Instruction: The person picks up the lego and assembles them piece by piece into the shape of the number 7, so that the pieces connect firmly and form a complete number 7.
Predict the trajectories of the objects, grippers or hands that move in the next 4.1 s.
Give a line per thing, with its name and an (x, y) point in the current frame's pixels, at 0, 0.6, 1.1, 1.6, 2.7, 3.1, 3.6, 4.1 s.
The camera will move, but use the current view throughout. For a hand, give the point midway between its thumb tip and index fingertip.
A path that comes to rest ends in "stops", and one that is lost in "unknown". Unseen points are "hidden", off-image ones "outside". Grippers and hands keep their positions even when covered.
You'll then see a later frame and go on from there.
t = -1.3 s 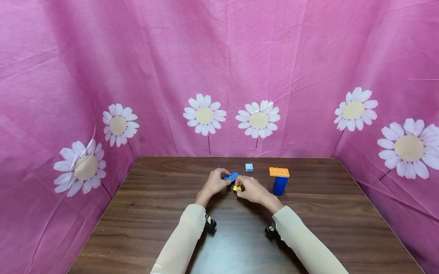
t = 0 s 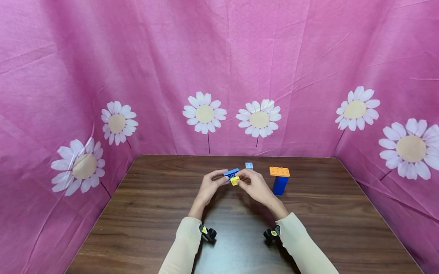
long sky-blue brick: (231, 173) (234, 172) (237, 171) (241, 176) (243, 177) (242, 178) stops
left hand: (232, 176) (234, 176) (238, 176) (240, 179) (241, 179) (241, 180) stops

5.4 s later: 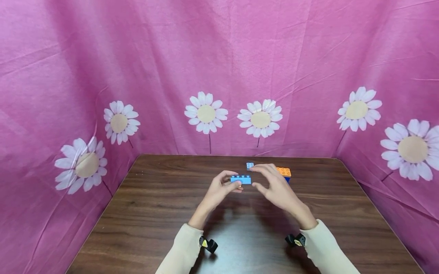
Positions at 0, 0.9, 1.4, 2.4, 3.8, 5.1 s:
dark blue brick column with orange top: (285, 176) (280, 182) (269, 185) (246, 191) stops
right hand: (257, 178) (285, 173) (274, 179) (248, 183) stops

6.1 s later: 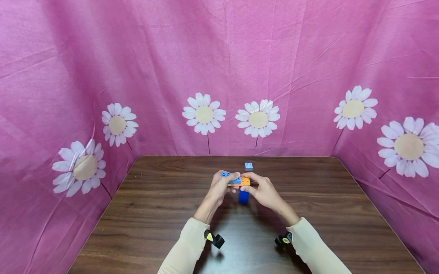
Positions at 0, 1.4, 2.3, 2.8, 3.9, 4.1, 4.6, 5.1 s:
long sky-blue brick: (231, 178) (225, 177) (222, 178) (223, 179) (223, 179) (222, 179) (223, 178) (224, 175)
dark blue brick column with orange top: (244, 190) (238, 190) (236, 190) (235, 189) (236, 190) (236, 190) (236, 188) (237, 187)
left hand: (240, 176) (236, 180) (235, 182) (234, 183) (234, 183) (235, 183) (236, 181) (237, 178)
right hand: (245, 183) (239, 183) (255, 174) (257, 164) (252, 172) (251, 174) (250, 170) (248, 166)

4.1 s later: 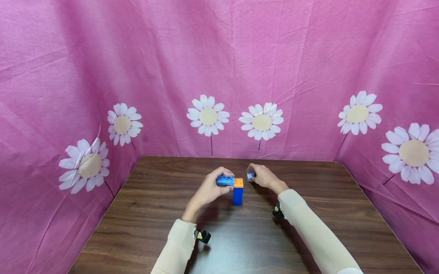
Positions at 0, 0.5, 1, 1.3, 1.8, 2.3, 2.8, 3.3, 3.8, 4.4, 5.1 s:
left hand: (237, 185) (239, 183) (240, 180) (241, 178) (238, 179) (239, 179) (239, 179) (239, 179) (239, 178) (241, 175) (240, 175)

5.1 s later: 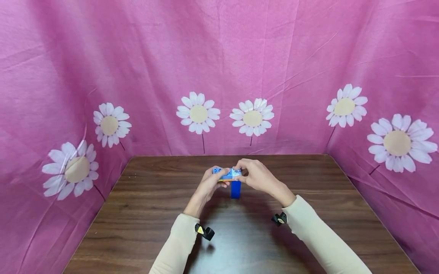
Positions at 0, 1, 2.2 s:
right hand: (239, 177) (241, 186) (245, 185)

